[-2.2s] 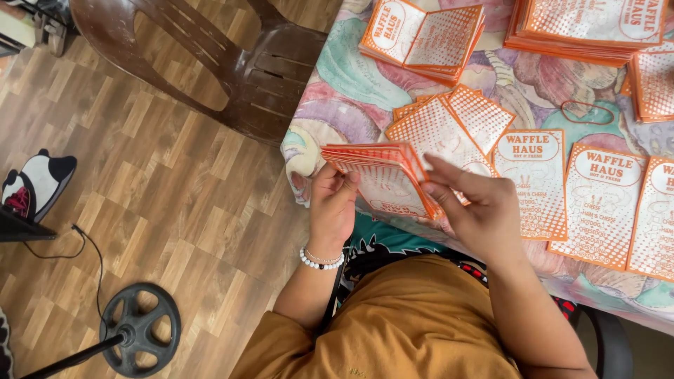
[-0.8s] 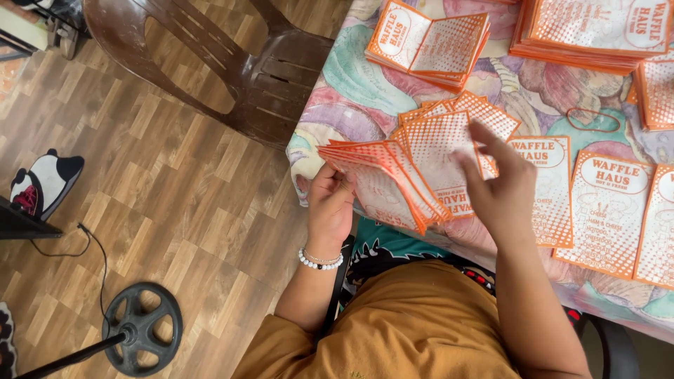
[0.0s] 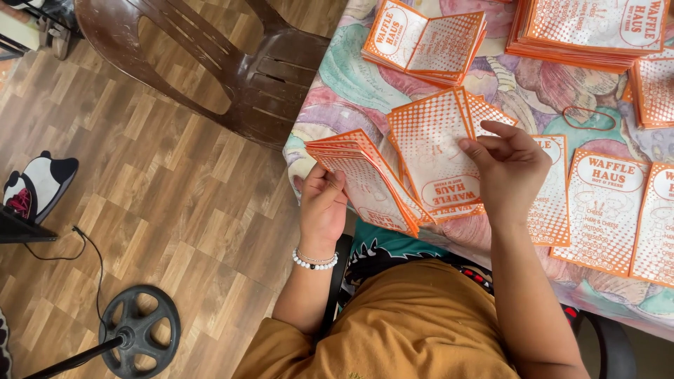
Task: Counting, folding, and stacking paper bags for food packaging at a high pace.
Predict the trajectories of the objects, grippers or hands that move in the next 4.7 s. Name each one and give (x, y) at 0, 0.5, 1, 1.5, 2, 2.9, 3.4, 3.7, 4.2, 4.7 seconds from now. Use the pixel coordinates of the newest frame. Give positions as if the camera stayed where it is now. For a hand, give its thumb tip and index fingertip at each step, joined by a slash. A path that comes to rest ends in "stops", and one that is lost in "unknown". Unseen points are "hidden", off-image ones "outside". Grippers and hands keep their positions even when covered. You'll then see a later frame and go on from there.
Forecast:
bunch of orange-and-white paper bags: (369, 182) (395, 184) (382, 180) (375, 182) (380, 182) (385, 184) (382, 206) (371, 212) (360, 206) (360, 179)
left hand: (340, 173)/(339, 152) (370, 178)/(371, 159) (359, 166)/(358, 153) (350, 173)/(347, 159) (356, 174)/(354, 170) (364, 166)/(361, 154) (356, 188)/(362, 177) (343, 195)/(349, 181) (332, 196)/(338, 179) (333, 186)/(332, 169)
right hand: (464, 139)/(483, 125) (451, 170)/(475, 160) (424, 187)/(440, 140) (458, 148)/(484, 122) (447, 166)/(461, 160) (419, 185)/(437, 161) (473, 158)/(487, 147) (483, 149)/(490, 152) (497, 155)/(520, 142) (479, 140)/(496, 124)

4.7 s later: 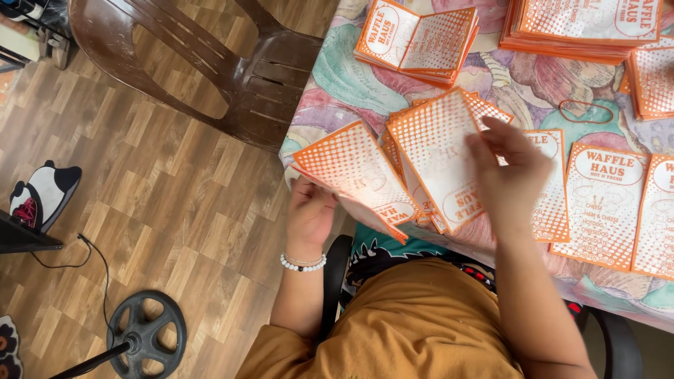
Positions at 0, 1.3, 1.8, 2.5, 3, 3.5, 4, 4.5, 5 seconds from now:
bunch of orange-and-white paper bags: (356, 179) (380, 186) (374, 211) (382, 201) (356, 210) (378, 193) (378, 183) (368, 177) (433, 163)
left hand: (329, 188)/(328, 171) (355, 167)/(352, 166) (347, 189)/(353, 177) (358, 180)/(360, 171) (343, 184)/(340, 180) (353, 174)/(353, 169) (352, 164)/(359, 163) (350, 153)/(350, 160) (407, 157)/(380, 129)
right hand: (473, 137)/(490, 120) (414, 175)/(430, 148) (473, 138)/(471, 116) (415, 193)/(426, 151) (482, 140)/(499, 108) (413, 189)/(432, 138) (425, 168)/(452, 116) (470, 124)/(513, 86) (442, 126)/(494, 87)

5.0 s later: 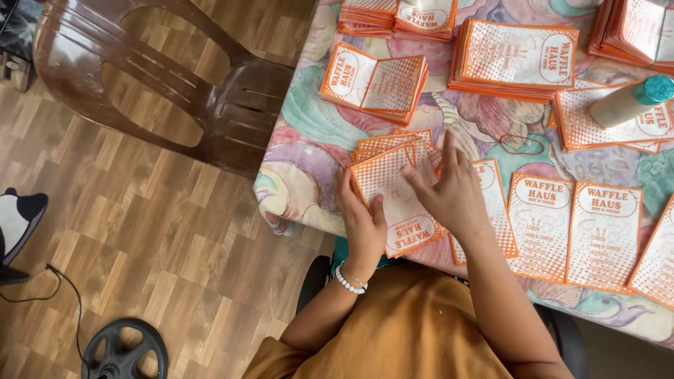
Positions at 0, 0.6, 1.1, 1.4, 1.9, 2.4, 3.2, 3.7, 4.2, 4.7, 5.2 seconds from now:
bunch of orange-and-white paper bags: (398, 198) (398, 199) (400, 191) (400, 198) (401, 204) (409, 140) (402, 166) (397, 162) (407, 155) (457, 171) (403, 165)
left hand: (376, 193)/(349, 169) (376, 207)/(343, 168) (375, 200)/(333, 162) (378, 204)/(339, 163) (377, 202)/(347, 162) (362, 169)/(298, 104) (384, 183)/(371, 152) (383, 171)/(376, 165) (412, 172)/(406, 130) (397, 165)/(398, 168) (376, 147)/(373, 147)
right hand: (404, 167)/(448, 129) (435, 156)/(433, 122) (429, 156)/(461, 114) (402, 176)/(439, 125) (391, 177)/(436, 119) (409, 154)/(479, 81) (414, 178)/(422, 122) (406, 174)/(400, 156) (438, 168)/(439, 157) (504, 168)/(501, 166) (425, 199)/(419, 129)

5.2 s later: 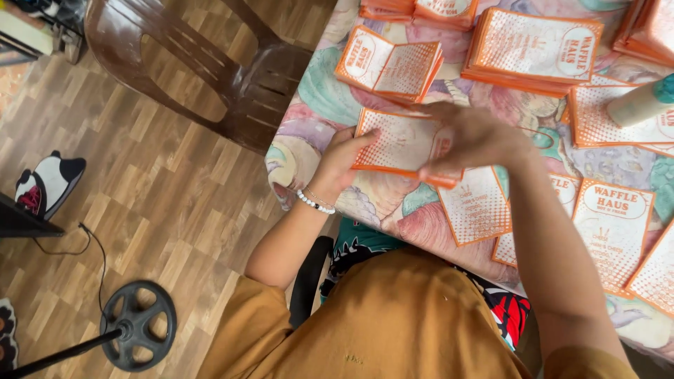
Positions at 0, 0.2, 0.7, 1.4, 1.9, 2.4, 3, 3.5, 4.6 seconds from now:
bunch of orange-and-white paper bags: (405, 146) (400, 151) (404, 156) (490, 106) (563, 23) outside outside (549, 40) (541, 54)
thick stack of orange-and-white paper bags: (535, 49) (535, 49) (535, 49) (535, 49) (535, 49) (535, 49) (535, 49) (535, 49) (544, 59)
left hand: (382, 127)/(380, 129) (380, 137)/(377, 134) (384, 136)/(380, 134) (470, 87)/(462, 92) (534, 6)/(521, 16) (578, 3)/outside (521, 58)/outside (512, 82)/(582, 3) (499, 99)/(579, 11)
right hand: (421, 178)/(423, 112) (401, 214)/(395, 124) (408, 198)/(392, 118) (499, 171)/(503, 60) (558, 76)/outside outside outside/(647, 0) (576, 46)/(609, 17) (550, 50)/(592, 55)

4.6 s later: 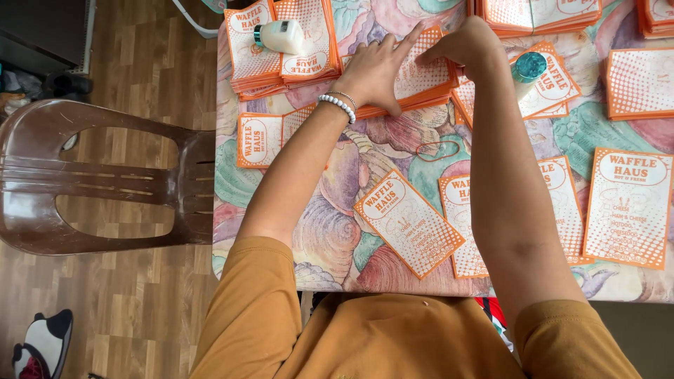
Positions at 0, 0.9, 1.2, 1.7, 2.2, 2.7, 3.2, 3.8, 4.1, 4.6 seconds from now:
thick stack of orange-and-white paper bags: (411, 82) (399, 81) (391, 82) (384, 103) (383, 111) (378, 107) (371, 110) (356, 113) (355, 115) (369, 111)
left hand: (397, 120)/(422, 25) (393, 118)/(417, 22) (417, 102)/(362, 15) (349, 72)/(353, 60) (330, 69)/(360, 62) (362, 87)/(362, 76) (349, 93)/(358, 73) (348, 90)/(354, 69) (347, 92)/(354, 70) (313, 90)/(315, 67)
right hand: (417, 64)/(455, 53) (409, 60)/(443, 53) (406, 78)/(438, 14) (446, 113)/(438, 65) (442, 84)/(449, 87) (432, 77)/(452, 8) (410, 111)/(438, 59) (396, 130)/(383, 59) (405, 118)/(393, 68) (407, 97)/(410, 78)

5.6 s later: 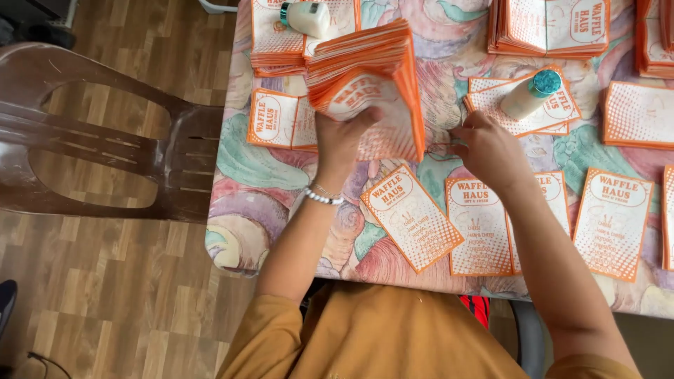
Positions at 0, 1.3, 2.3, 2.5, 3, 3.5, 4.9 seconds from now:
thick stack of orange-and-white paper bags: (369, 89) (364, 239) (366, 247) (354, 247) (350, 247) (365, 245) (365, 214)
rubber band: (449, 149) (455, 237) (343, 218) hidden hidden hidden hidden
left hand: (387, 111)/(356, 77) (367, 243)/(352, 236) (360, 280)/(335, 250) (303, 313)/(288, 268) (294, 307)/(318, 262) (350, 261)/(317, 254) (358, 230)/(335, 210)
right hand: (455, 150)/(454, 135) (433, 295)/(463, 242) (372, 261)/(360, 212) (370, 262)/(348, 217) (371, 259)/(343, 221) (373, 260)/(360, 202) (363, 231)/(363, 226)

